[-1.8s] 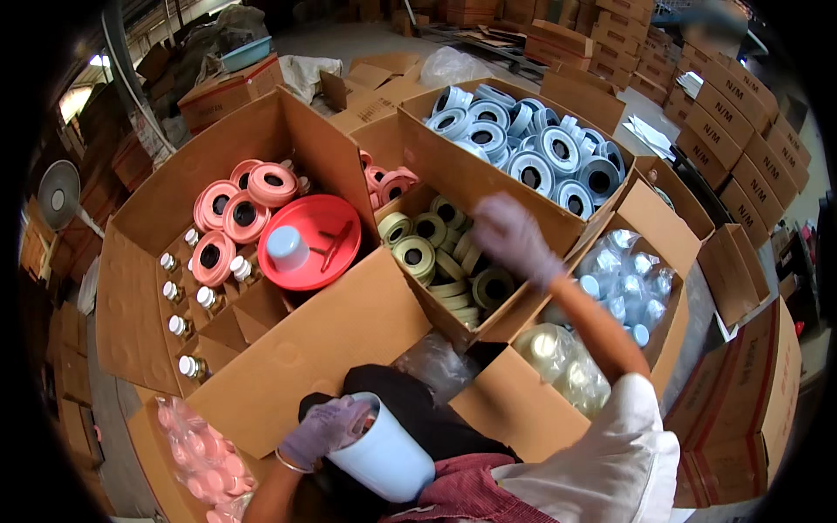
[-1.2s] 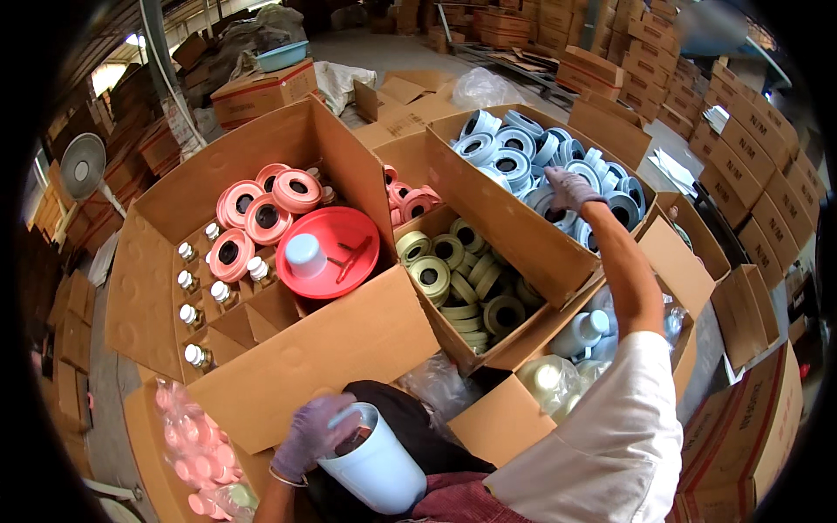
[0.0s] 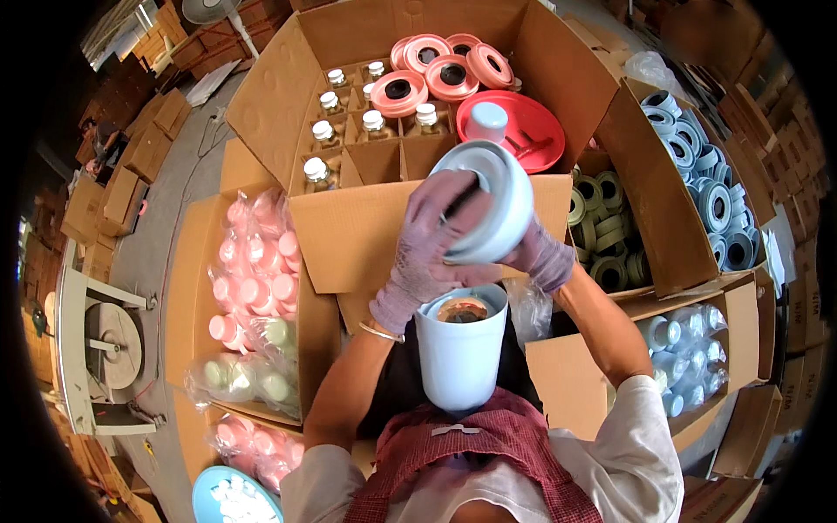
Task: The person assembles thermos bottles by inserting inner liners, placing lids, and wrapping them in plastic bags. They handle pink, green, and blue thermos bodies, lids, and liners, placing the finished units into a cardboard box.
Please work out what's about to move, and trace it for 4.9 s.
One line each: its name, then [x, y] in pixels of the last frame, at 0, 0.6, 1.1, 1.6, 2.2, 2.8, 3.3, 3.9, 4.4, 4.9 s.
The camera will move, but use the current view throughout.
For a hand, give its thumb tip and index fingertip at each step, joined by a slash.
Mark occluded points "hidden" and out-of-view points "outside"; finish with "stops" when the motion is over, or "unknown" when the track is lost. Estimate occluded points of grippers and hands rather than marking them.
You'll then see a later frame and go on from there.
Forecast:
light blue thermos body with handle: [460, 349] [456, 356] [475, 365] [492, 351] [499, 317] [482, 340] [478, 335] [401, 221] [374, 152] [410, 156]
light blue round thermos base: [481, 203] [455, 304] [536, 322] [557, 349] [571, 326] [556, 314] [544, 308] [409, 142] [327, 110] [362, 105]
light blue cup cap: [487, 124] [487, 124] [487, 124] [487, 124] [487, 124] [487, 124] [487, 124] [487, 124] [505, 132] [479, 216]
left hand: [495, 268]/[485, 197] [441, 357]/[463, 298] [447, 328]/[450, 309] [458, 334]/[470, 315] [481, 316]/[485, 308] [450, 321]/[454, 312] [437, 292]/[453, 295] [368, 246]/[367, 228] [359, 191]/[380, 169] [395, 202]/[416, 183]
right hand: [466, 226]/[459, 199] [473, 280]/[453, 276] [530, 362]/[526, 322] [556, 317]/[548, 299] [566, 287]/[542, 285] [559, 308]/[547, 272] [553, 351]/[537, 276] [498, 150]/[501, 108] [506, 172]/[508, 126] [494, 239]/[506, 205]

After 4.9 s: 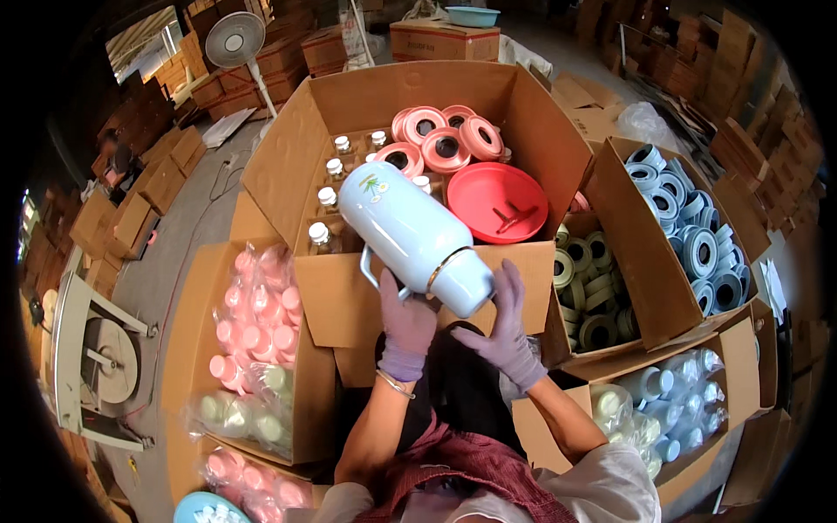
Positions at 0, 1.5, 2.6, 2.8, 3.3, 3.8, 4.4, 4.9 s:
light blue thermos body with handle: [403, 229] [395, 350] [406, 350] [458, 377] [440, 415] stops
light blue round thermos base: [361, 180] [452, 323] [432, 400] [467, 436] hidden hidden hidden hidden
light blue cup cap: [464, 284] hidden [370, 270] [462, 290] [436, 338] [447, 344] stops
red T-handle tool: [515, 217] [467, 327] [509, 187] [513, 193] [522, 204] stops
clear plastic bag: hidden hidden hidden hidden hidden hidden [450, 205] [418, 252]
left hand: [388, 271]/[408, 253] [357, 329]/[365, 325] [359, 292]/[367, 283] [434, 350]/[439, 331] [382, 371]/[374, 343] [358, 286]/[367, 268] [449, 279]/[439, 242] [372, 293]/[370, 278]
right hand: [475, 305]/[490, 273] [462, 328]/[467, 324] [515, 202]/[522, 196] [516, 206]/[520, 196] [657, 418]/[660, 429] [663, 384]/[656, 378] [485, 122]/[473, 124] [480, 304]/[476, 293]

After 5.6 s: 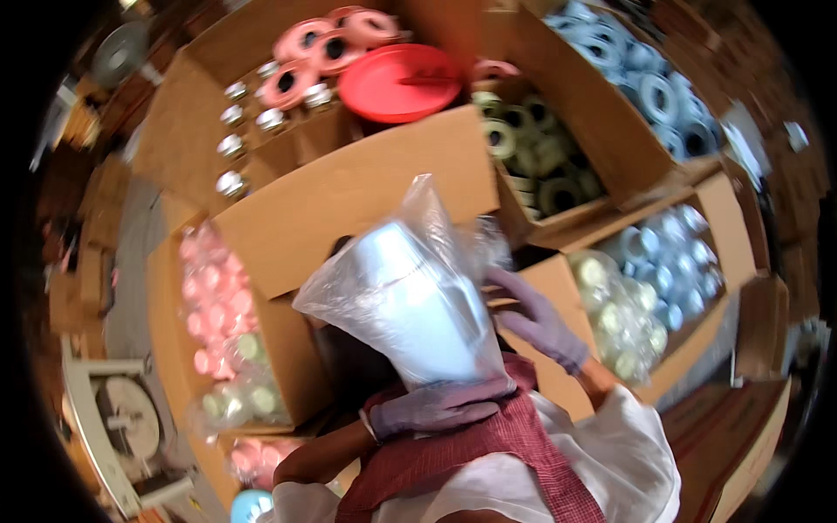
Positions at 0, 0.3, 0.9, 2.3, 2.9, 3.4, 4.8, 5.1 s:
light blue thermos body with handle: [432, 327] [546, 310] [607, 266] [617, 258] stops
light blue cup cap: [388, 254] [594, 230] [616, 240] hidden hidden hidden hidden hidden
clear plastic bag: [405, 290] [565, 283] [609, 257] [619, 251] stops
light blue thermos body with handle: [629, 246] [629, 246] [629, 246] [677, 224] [373, 216] [372, 293] [368, 336] [350, 330]
light blue cup cap: [645, 242] [645, 242] [645, 242] [693, 236] [473, 257] [396, 91] stops
silver glass liner with white stopper: [233, 184] [233, 184] [233, 184] [233, 184] [233, 184] [233, 184] [448, 335] [391, 321]
left hand: [487, 412]/[501, 388] [514, 403]/[534, 391] [440, 286]/[455, 288] [497, 253]/[506, 236] [305, 188]/[312, 175] [365, 297]/[379, 274] [334, 347]/[313, 323] [359, 346]/[345, 301]
right hand: [492, 329]/[484, 289] [594, 291]/[588, 282] [584, 278]/[583, 282] [670, 270]/[678, 262] [481, 280]/[462, 290] [323, 124]/[318, 99] [444, 357]/[434, 297] [405, 353]/[344, 288]

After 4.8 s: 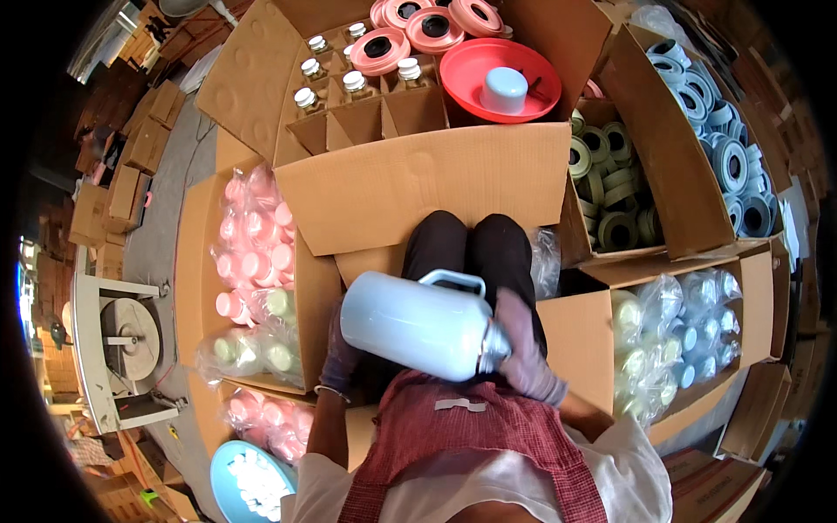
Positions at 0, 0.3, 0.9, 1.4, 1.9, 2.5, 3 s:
light blue thermos body with handle: [416, 326] [406, 317] [427, 221] [435, 235] [377, 269] [381, 279] [388, 274]
silver glass liner with white stopper: [494, 344] [449, 320] [481, 194] [484, 212] [412, 242] [416, 265] [428, 245]
left hand: [373, 324]/[358, 295] [401, 331]/[399, 283] [433, 236]/[428, 208] [436, 243]/[438, 221] [407, 265]/[398, 229] [412, 291]/[406, 250] [427, 290]/[412, 233]
right hand: [491, 367]/[494, 305] [469, 364]/[435, 292] [443, 214]/[469, 128] [438, 223]/[436, 135] [400, 273]/[396, 200] [401, 293]/[399, 249] [409, 277]/[418, 200]

